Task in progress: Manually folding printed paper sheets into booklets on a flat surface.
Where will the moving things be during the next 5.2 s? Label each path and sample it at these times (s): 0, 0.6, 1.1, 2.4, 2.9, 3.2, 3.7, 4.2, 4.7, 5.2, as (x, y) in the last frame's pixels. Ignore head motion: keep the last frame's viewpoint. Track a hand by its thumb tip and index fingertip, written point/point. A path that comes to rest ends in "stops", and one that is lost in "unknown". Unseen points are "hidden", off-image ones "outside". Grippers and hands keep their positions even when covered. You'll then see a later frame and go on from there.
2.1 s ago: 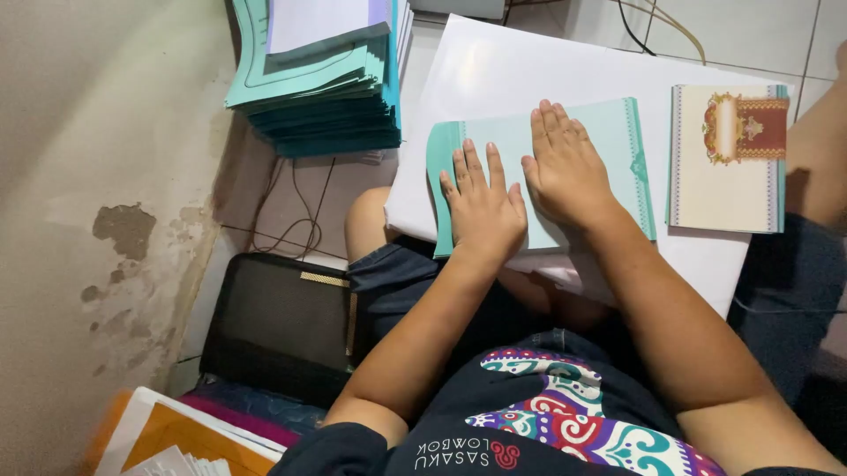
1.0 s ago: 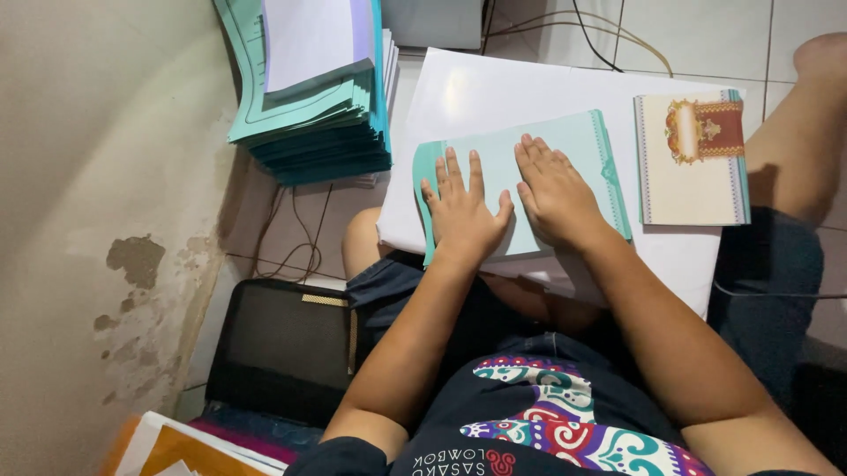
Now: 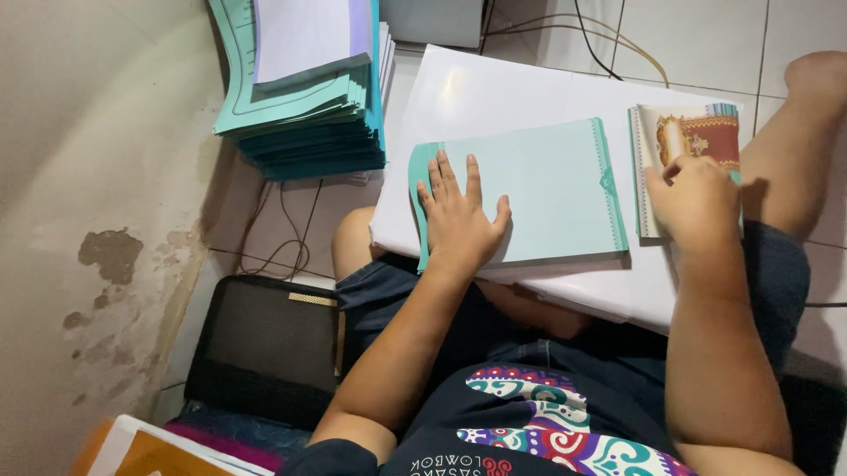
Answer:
stack of teal sheets: (517, 196) (517, 196) (517, 196) (517, 196) (517, 196) (517, 196) (517, 196) (517, 196) (485, 208) (472, 209)
cream and teal printed card: (686, 169) (546, 173) (509, 202) (511, 197) (508, 200) (506, 200) (503, 203) (501, 207) hidden hidden
left hand: (504, 200)/(467, 159) (489, 185)/(506, 170) (483, 189)/(497, 180) (442, 203)/(419, 201) (444, 203)/(420, 207) (440, 198)/(403, 182) (472, 216)/(445, 176) (462, 186)/(431, 156) (422, 188)/(379, 176) (391, 193)/(370, 168)
right hand: (655, 171)/(669, 183) (599, 178)/(589, 173) (513, 256)/(524, 191) (588, 208)/(606, 218) (489, 232)/(505, 184) (495, 226)/(506, 180) (496, 219)/(503, 174) (498, 217)/(502, 176) (553, 199)/(598, 167) (555, 185)/(568, 160)

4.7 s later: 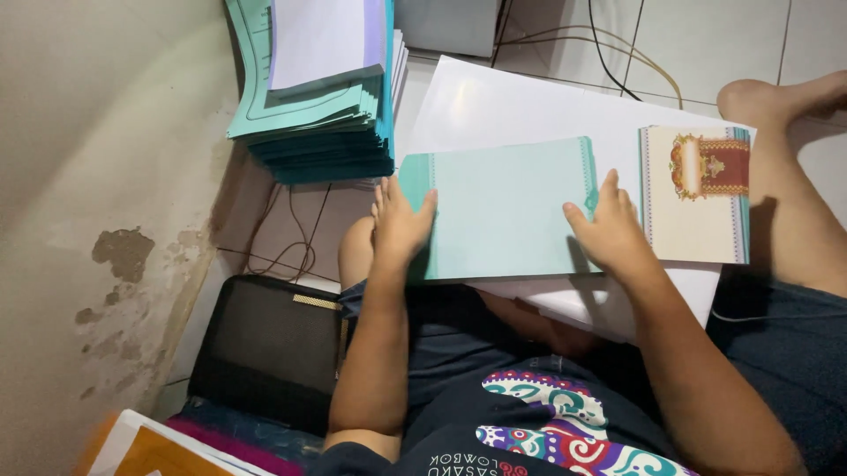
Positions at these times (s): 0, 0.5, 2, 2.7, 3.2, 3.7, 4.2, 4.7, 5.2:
stack of teal sheets: (500, 213) (488, 213) (559, 196) (537, 207) (523, 215) (428, 203) stops
left hand: (437, 190)/(394, 178) (409, 194)/(389, 169) (444, 205)/(460, 170) (442, 193)/(433, 181) (534, 239)/(493, 186) (527, 237)/(493, 187) (539, 235)/(486, 183) (535, 232)/(477, 183) (534, 228)/(479, 183)
right hand: (567, 206)/(613, 175) (571, 192)/(585, 168) (621, 201)/(735, 135) (624, 201)/(639, 163) (598, 208)/(621, 181) (539, 179)/(541, 148) (547, 223)/(558, 180) (626, 208)/(692, 151) (676, 203)/(677, 205)

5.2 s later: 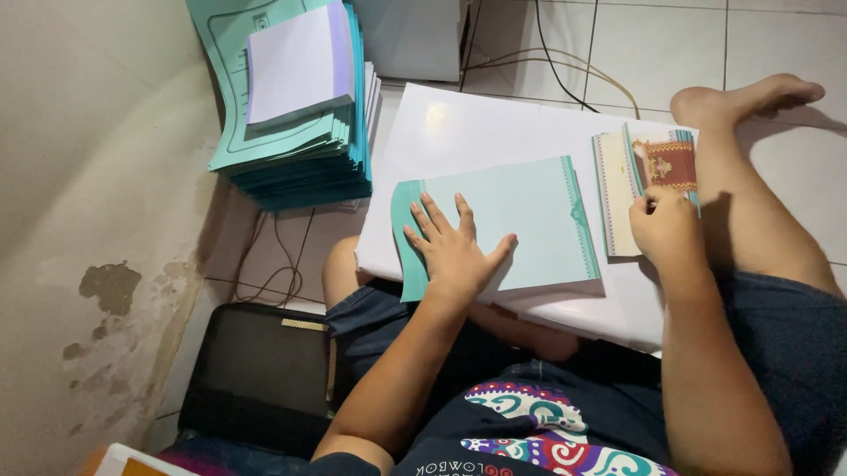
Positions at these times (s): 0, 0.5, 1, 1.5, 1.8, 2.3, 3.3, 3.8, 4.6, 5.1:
cream and teal printed card: (651, 189) (477, 229) (475, 230) (500, 218) (496, 223) (499, 221) (499, 226) (500, 227) (498, 217) (500, 219)
left hand: (512, 236)/(457, 197) (473, 229)/(492, 221) (421, 212)/(436, 200) (444, 230)/(422, 228) (443, 239)/(420, 229) (448, 239)/(420, 233) (472, 220)/(444, 188) (470, 215)/(437, 185) (448, 203)/(418, 180) (443, 211)/(439, 191)
right hand: (642, 203)/(644, 206) (573, 212)/(563, 223) (539, 231)/(549, 236) (572, 216)/(578, 218) (570, 221)/(579, 212) (572, 217)/(582, 220) (486, 214)/(493, 173) (486, 217)/(490, 179) (557, 205)/(565, 183) (629, 193)/(636, 194)

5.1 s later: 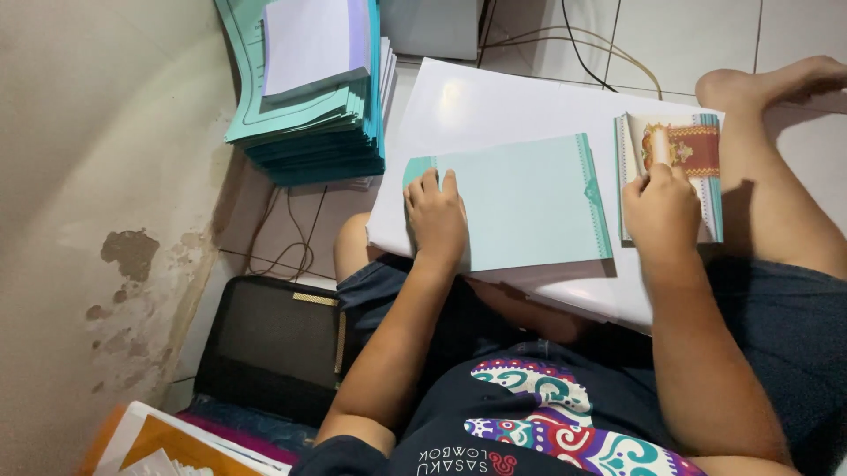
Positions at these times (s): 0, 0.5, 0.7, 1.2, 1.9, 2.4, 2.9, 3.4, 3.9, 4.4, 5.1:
cream and teal printed card: (668, 176) (525, 179) (508, 194) (507, 163) (514, 195) (513, 196) (514, 200) (512, 200) (511, 200) stops
left hand: (452, 194)/(448, 173) (476, 191)/(494, 177) (488, 204)/(495, 192) (462, 185)/(420, 161) (460, 217)/(433, 210) (460, 217)/(433, 209) (459, 220)/(427, 199) (473, 200)/(455, 170) (471, 192)/(444, 160) (484, 183)/(445, 150) (493, 190)/(446, 155)
right hand: (644, 180)/(652, 182) (586, 185)/(573, 195) (537, 202)/(564, 169) (578, 179)/(578, 185) (586, 207)/(596, 206) (583, 207)/(594, 208) (488, 219)/(503, 175) (498, 215)/(508, 173) (498, 202)/(507, 160) (481, 246)/(505, 191) (545, 221)/(560, 179)

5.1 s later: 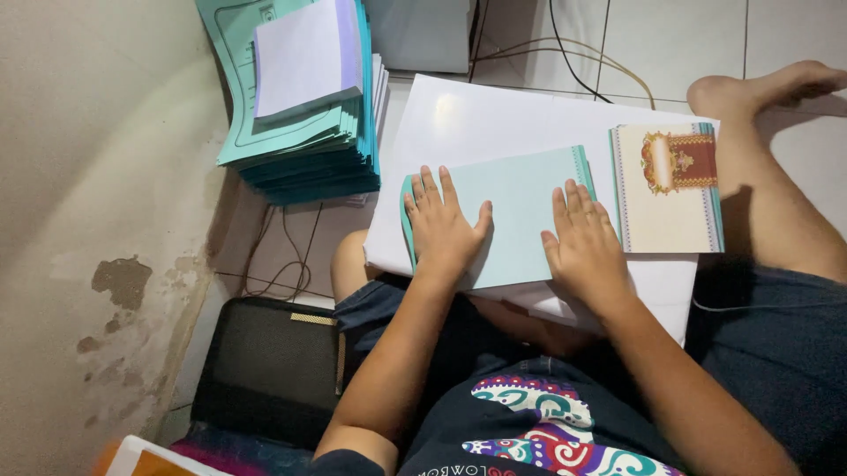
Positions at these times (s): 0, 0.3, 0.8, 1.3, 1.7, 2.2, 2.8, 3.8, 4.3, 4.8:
cream and teal printed card: (667, 188) (667, 188) (664, 186) (688, 155) (519, 197) (502, 219) (509, 209) (505, 214) stops
left hand: (490, 205)/(442, 171) (515, 216)/(466, 177) (516, 215)/(466, 176) (501, 222)/(497, 201) (442, 214)/(485, 200) (470, 218)/(468, 195) (440, 233)/(422, 218) (439, 234)/(420, 221) (490, 229)/(473, 185) (475, 213)/(444, 181)
right hand: (543, 235)/(556, 193) (594, 205)/(598, 192) (624, 198)/(651, 202) (722, 176)/(721, 192) (572, 197)/(568, 215) (503, 265)/(509, 245) (581, 222)/(597, 213) (572, 228)/(616, 149) (491, 226)/(497, 181) (481, 202)/(487, 162)

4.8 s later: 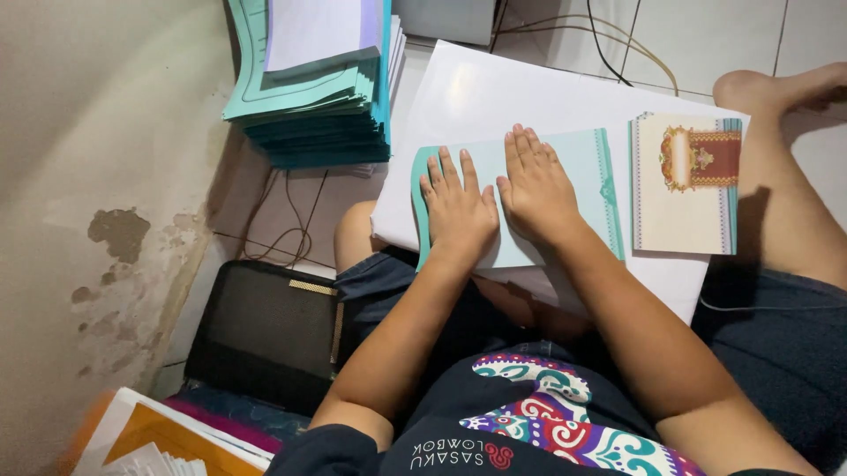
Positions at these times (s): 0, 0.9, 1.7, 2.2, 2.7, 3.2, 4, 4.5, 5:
cream and teal printed card: (686, 184) (686, 184) (704, 169) (694, 177) (537, 184) (512, 200) (536, 184) (530, 191) (523, 194)
left hand: (493, 189)/(463, 154) (497, 180)/(454, 150) (549, 207)/(513, 160) (546, 208)/(510, 162) (507, 202)/(514, 171) (518, 222)/(489, 166) (473, 205)/(450, 204) (472, 209)/(445, 203) (474, 209)/(442, 197)
right hand: (500, 179)/(510, 137) (502, 195)/(503, 156) (630, 185)/(643, 166) (652, 181)/(667, 192) (607, 194)/(599, 190) (549, 197)/(538, 196) (613, 197)/(622, 190) (610, 202)/(618, 196) (600, 198)/(636, 154)

